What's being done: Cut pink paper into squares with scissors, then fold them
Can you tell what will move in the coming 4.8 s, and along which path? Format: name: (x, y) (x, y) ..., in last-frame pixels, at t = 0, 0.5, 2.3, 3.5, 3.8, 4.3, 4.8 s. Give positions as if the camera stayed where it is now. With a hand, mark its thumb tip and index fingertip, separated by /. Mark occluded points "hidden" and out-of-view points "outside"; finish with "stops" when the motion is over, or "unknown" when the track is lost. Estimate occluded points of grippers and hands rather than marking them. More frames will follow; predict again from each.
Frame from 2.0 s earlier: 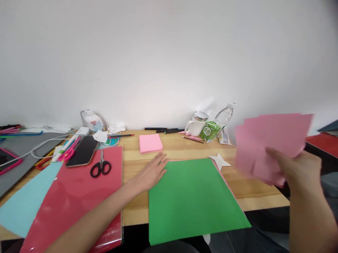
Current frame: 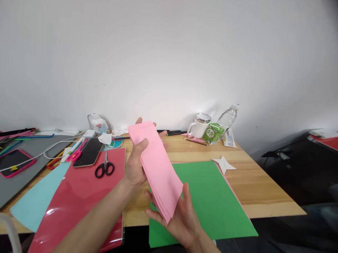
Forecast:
stack of long pink paper strips: (157, 169) (157, 165) (241, 175) (251, 178) stops
left hand: (148, 139)/(146, 122) (144, 138)/(138, 121) (148, 153)/(152, 152) (149, 155)/(153, 153) (148, 154)/(150, 153) (148, 151)/(149, 147) (138, 142)/(145, 134)
right hand: (185, 183)/(160, 182) (171, 179)/(164, 183) (225, 147)/(227, 144) (163, 150)/(159, 149) (162, 152)/(160, 150) (164, 149)/(162, 150) (164, 149)/(162, 149)

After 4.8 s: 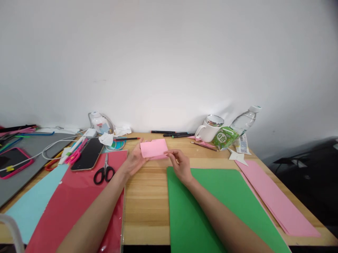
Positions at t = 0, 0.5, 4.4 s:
left hand: (141, 147)/(149, 137) (152, 152)/(151, 143) (154, 163)/(155, 153)

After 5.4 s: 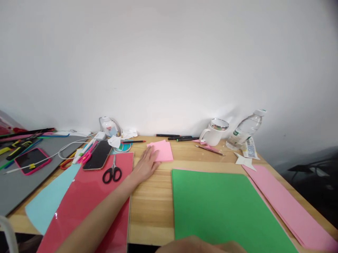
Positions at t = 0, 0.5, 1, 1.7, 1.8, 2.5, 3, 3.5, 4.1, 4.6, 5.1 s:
green drink carton with straw: hidden hidden (237, 195) (231, 142) stops
small pink paper square: (161, 150) (161, 150) (161, 150) (161, 150) (161, 150) (165, 154) (163, 155) (157, 155) (162, 159) (164, 161) (167, 160)
left hand: (159, 163)/(158, 151) (159, 163)/(158, 151) (159, 162)/(159, 152) (158, 163)/(161, 157) (158, 162)/(161, 159) (158, 160)/(163, 159) (173, 170)/(168, 156) (161, 156)/(156, 148) (160, 156)/(157, 150) (162, 156)/(159, 153) (166, 162)/(161, 153)

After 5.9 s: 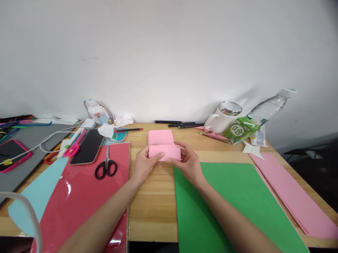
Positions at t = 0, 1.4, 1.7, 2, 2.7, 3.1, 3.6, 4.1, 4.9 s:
right hand: (169, 160)/(174, 142) (170, 155)/(169, 154) (171, 155)/(168, 154) (170, 155)/(169, 154) (177, 150)/(178, 153) stops

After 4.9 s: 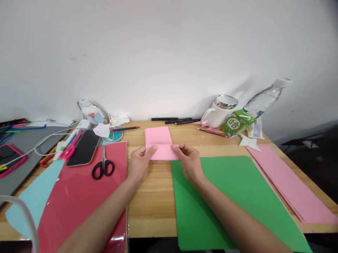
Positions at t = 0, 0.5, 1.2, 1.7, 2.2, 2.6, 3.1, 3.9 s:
small pink paper square: (163, 153) (171, 158) (173, 167) (173, 168) (167, 157) (169, 158) (169, 160) (170, 162)
left hand: (158, 147)/(159, 146) (168, 159)/(167, 159) (173, 165)/(162, 172) (174, 165)/(162, 172) (168, 156)/(163, 166) (168, 156)/(162, 166) (169, 158)/(158, 167) (171, 159)/(158, 168)
right hand: (173, 146)/(174, 150) (176, 144)/(177, 149) (169, 152)/(171, 155) (169, 152)/(171, 151) (168, 158)/(165, 152) (170, 161)/(172, 154) (172, 155)/(173, 149) (177, 146)/(179, 150)

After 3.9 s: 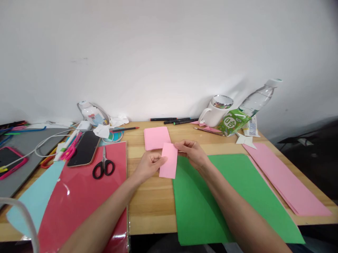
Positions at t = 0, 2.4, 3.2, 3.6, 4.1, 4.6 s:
small pink paper square: (169, 160) (164, 153) (170, 166) (162, 155) (167, 162) (169, 145)
left hand: (170, 158)/(158, 167) (163, 151)/(157, 161) (168, 157)/(166, 160) (158, 149)/(157, 150) (163, 156)/(163, 156) (167, 153)/(167, 153)
right hand: (175, 144)/(178, 149) (169, 149)/(170, 153) (168, 159)/(168, 162) (184, 146)/(184, 148) (167, 155)/(169, 159) (175, 142)/(175, 139)

